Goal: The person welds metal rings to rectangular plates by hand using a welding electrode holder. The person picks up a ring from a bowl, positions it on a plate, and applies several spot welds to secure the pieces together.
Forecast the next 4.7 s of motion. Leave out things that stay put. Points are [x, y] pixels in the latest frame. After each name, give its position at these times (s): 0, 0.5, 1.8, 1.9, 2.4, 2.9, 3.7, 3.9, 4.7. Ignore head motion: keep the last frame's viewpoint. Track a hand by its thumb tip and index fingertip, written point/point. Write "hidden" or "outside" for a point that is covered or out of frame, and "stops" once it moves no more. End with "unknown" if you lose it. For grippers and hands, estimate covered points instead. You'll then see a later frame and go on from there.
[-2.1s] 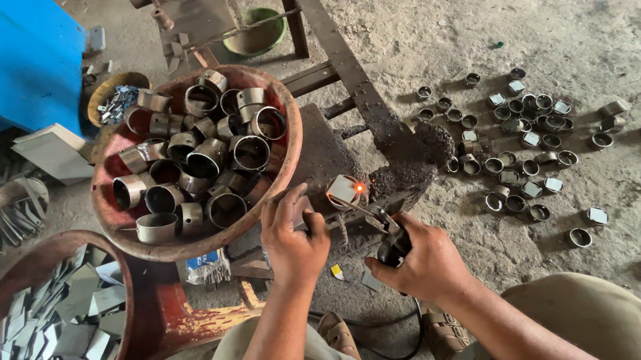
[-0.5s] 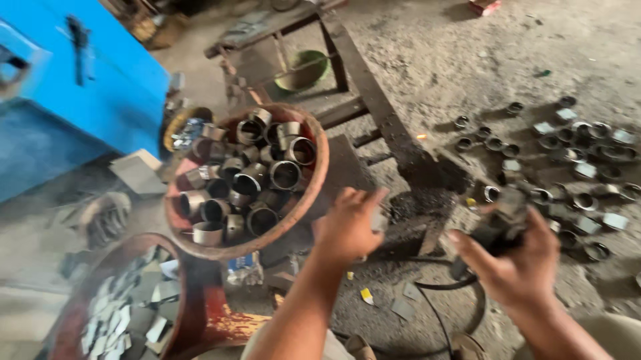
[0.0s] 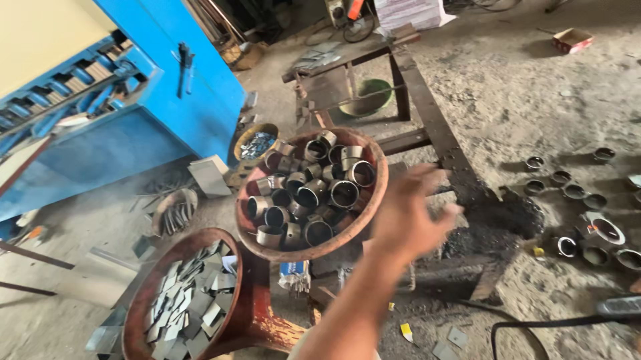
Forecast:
welding electrode holder: [621, 308] [583, 303] [620, 290] [617, 288] [608, 286] [566, 286] [510, 295] [505, 298] [495, 297]
metal ring: hidden [264, 206] [419, 238] [419, 238] [419, 238] [419, 238] [416, 240] [417, 239] hidden
square metal plate: [369, 247] [369, 247] [369, 247] [374, 249] [372, 245] [423, 230] [418, 234] [417, 233] hidden
left hand: [457, 205]/[443, 169] [262, 191]/[264, 193] [391, 260]/[387, 235] [375, 267]/[370, 236] [367, 259]/[355, 231] [421, 248]/[404, 226] [417, 257]/[398, 226] [417, 255]/[400, 225] [416, 255]/[400, 234]
right hand: [574, 282]/[605, 269] [555, 267]/[585, 255] [565, 284]/[603, 272] [562, 282]/[599, 270] [553, 284]/[584, 275] [525, 291]/[555, 276] [474, 311]/[508, 297] [471, 314]/[504, 301] [463, 311]/[495, 294]

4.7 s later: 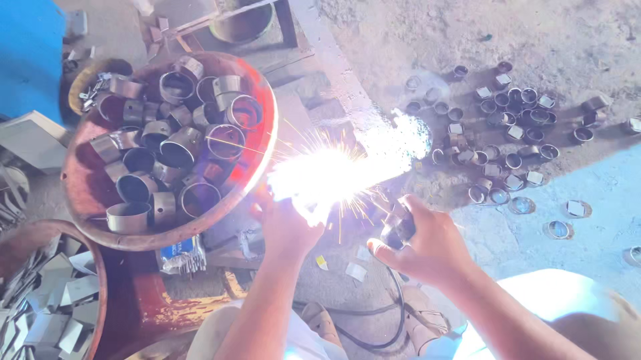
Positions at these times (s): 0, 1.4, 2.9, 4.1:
welding electrode holder: [397, 226] [378, 236] [376, 227] [539, 207]
left hand: [323, 203]/[306, 184] [293, 212]/[292, 195] [289, 211]/[282, 190] [403, 125]/[388, 102]
right hand: [371, 247]/[396, 223] [351, 257]/[371, 224] [352, 246]/[366, 219] [517, 188]/[526, 180]

